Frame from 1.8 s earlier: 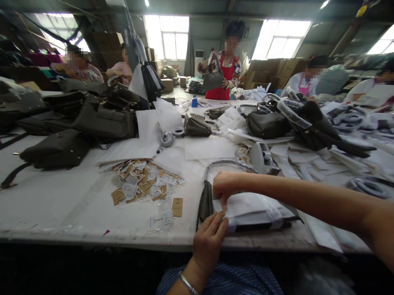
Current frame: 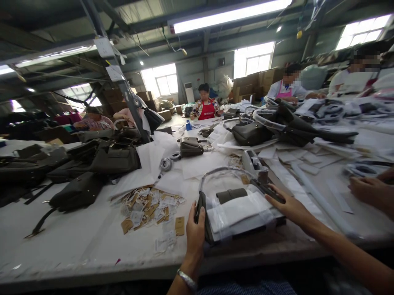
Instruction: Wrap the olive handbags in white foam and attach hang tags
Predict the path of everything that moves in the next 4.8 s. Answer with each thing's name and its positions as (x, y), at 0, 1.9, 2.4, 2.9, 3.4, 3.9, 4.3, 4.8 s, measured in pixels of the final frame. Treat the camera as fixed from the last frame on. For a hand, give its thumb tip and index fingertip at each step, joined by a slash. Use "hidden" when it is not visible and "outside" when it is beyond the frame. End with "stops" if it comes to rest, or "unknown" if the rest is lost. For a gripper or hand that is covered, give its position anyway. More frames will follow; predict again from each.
olive handbag wrapped in white foam: (237, 211) hidden (237, 182) (237, 182) (225, 223) (227, 223) (231, 207) (226, 203)
coiled strap in white wrap: (175, 156) (177, 153) (188, 148) (275, 183) (234, 191) (236, 195) (219, 169) (216, 179)
left hand: (200, 208)/(196, 200) (181, 155)/(179, 153) (184, 154)/(185, 149) (240, 184)/(245, 160) (238, 181)/(235, 181) (235, 184)/(227, 195) (215, 161)/(211, 170) (215, 172)/(210, 176)

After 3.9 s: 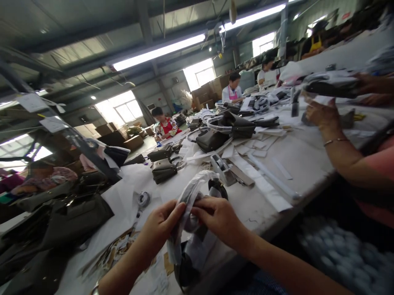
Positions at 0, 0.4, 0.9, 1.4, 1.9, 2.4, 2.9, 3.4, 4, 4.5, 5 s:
olive handbag wrapped in white foam: (198, 242) (201, 222) (197, 219) (196, 225) (196, 228) (195, 237) (197, 229) (198, 229) (196, 234) (195, 232) (196, 230)
coiled strap in white wrap: (191, 215) (175, 194) (175, 201) (175, 204) (173, 207) (177, 214) (181, 202) (184, 197) (181, 200) (180, 197) (180, 196)
paper band strip: hidden hidden (238, 173) (240, 167) (235, 168) (195, 208) (175, 198) (171, 195) (188, 204) (177, 207) (178, 203)
left hand: (186, 206)/(187, 217) (167, 191)/(170, 198) (171, 200)/(173, 202) (172, 199)/(173, 203) (171, 200)/(174, 204) (177, 202)/(181, 202) (182, 206)/(183, 195) (182, 202)/(164, 187) (183, 204)/(179, 199) (180, 207)/(180, 201) (175, 215)/(178, 197)
right hand: (190, 212)/(188, 215) (239, 175)/(239, 175) (239, 175)/(243, 175) (244, 169)/(242, 169) (238, 169)/(236, 171) (198, 210)/(200, 212) (189, 199)/(180, 202) (186, 201)/(180, 203) (195, 198)/(187, 198) (185, 205)/(183, 204) (178, 207)/(181, 205)

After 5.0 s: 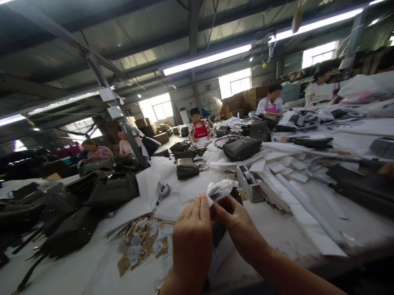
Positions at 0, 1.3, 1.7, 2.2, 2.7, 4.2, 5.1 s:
olive handbag wrapped in white foam: (217, 234) (217, 220) (214, 214) (214, 217) (212, 234) (218, 234) (208, 236)
coiled strap in white wrap: (217, 193) (210, 192) (210, 190) (209, 191) (209, 190) (219, 197) (216, 199)
paper band strip: (209, 200) (207, 197) (207, 196) (207, 196) (208, 194) (219, 200) (219, 200)
left hand: (204, 211)/(208, 195) (207, 201)/(200, 194) (207, 199)/(200, 193) (207, 199)/(201, 193) (207, 197)/(203, 191) (220, 204)/(213, 197) (203, 213)/(204, 207)
right hand: (211, 203)/(211, 204) (251, 171)/(252, 180) (257, 184)/(256, 188) (257, 190)/(258, 195) (257, 190)/(259, 197) (225, 205)/(218, 202) (220, 200)/(221, 199)

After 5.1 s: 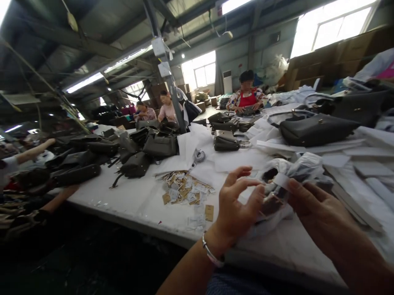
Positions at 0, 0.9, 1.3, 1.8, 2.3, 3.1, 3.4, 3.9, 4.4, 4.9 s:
brown and white hang tags with string: hidden (197, 180) (221, 174) (275, 202) (294, 192) (305, 191) (307, 198) (339, 167) (307, 204) (305, 209)
left hand: (259, 187)/(261, 181) (203, 172)/(203, 172) (222, 150)/(224, 141) (249, 152)/(250, 144) (293, 177)/(284, 168) (286, 166)/(277, 169) (281, 173)/(275, 176) (337, 167)/(329, 160) (328, 163)/(326, 164) (336, 175)/(318, 189)
right hand: (286, 181)/(283, 180) (297, 210)/(289, 199) (255, 189)/(248, 170) (280, 181)/(270, 174) (297, 172)/(281, 156) (317, 179)/(319, 181) (379, 164)/(373, 163) (372, 168)/(376, 167) (356, 188)/(353, 186) (353, 200)/(354, 198)

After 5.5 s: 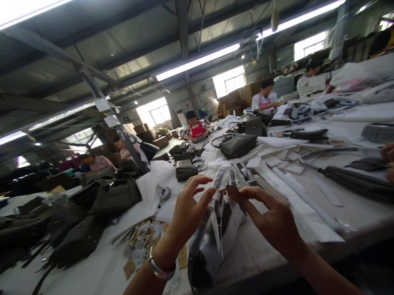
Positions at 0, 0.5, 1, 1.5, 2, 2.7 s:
brown and white hang tags with string: (227, 201) (232, 199) (234, 202) (222, 225) (238, 247) (212, 238)
left hand: (217, 190)/(215, 184) (221, 195)/(221, 194) (209, 189)/(209, 189) (212, 191)/(215, 189) (200, 212)/(204, 211) (205, 233)/(206, 229)
right hand: (238, 198)/(238, 194) (243, 199)/(239, 192) (241, 198)/(235, 195) (235, 221)/(228, 207) (228, 234)/(224, 237) (208, 228)/(206, 239)

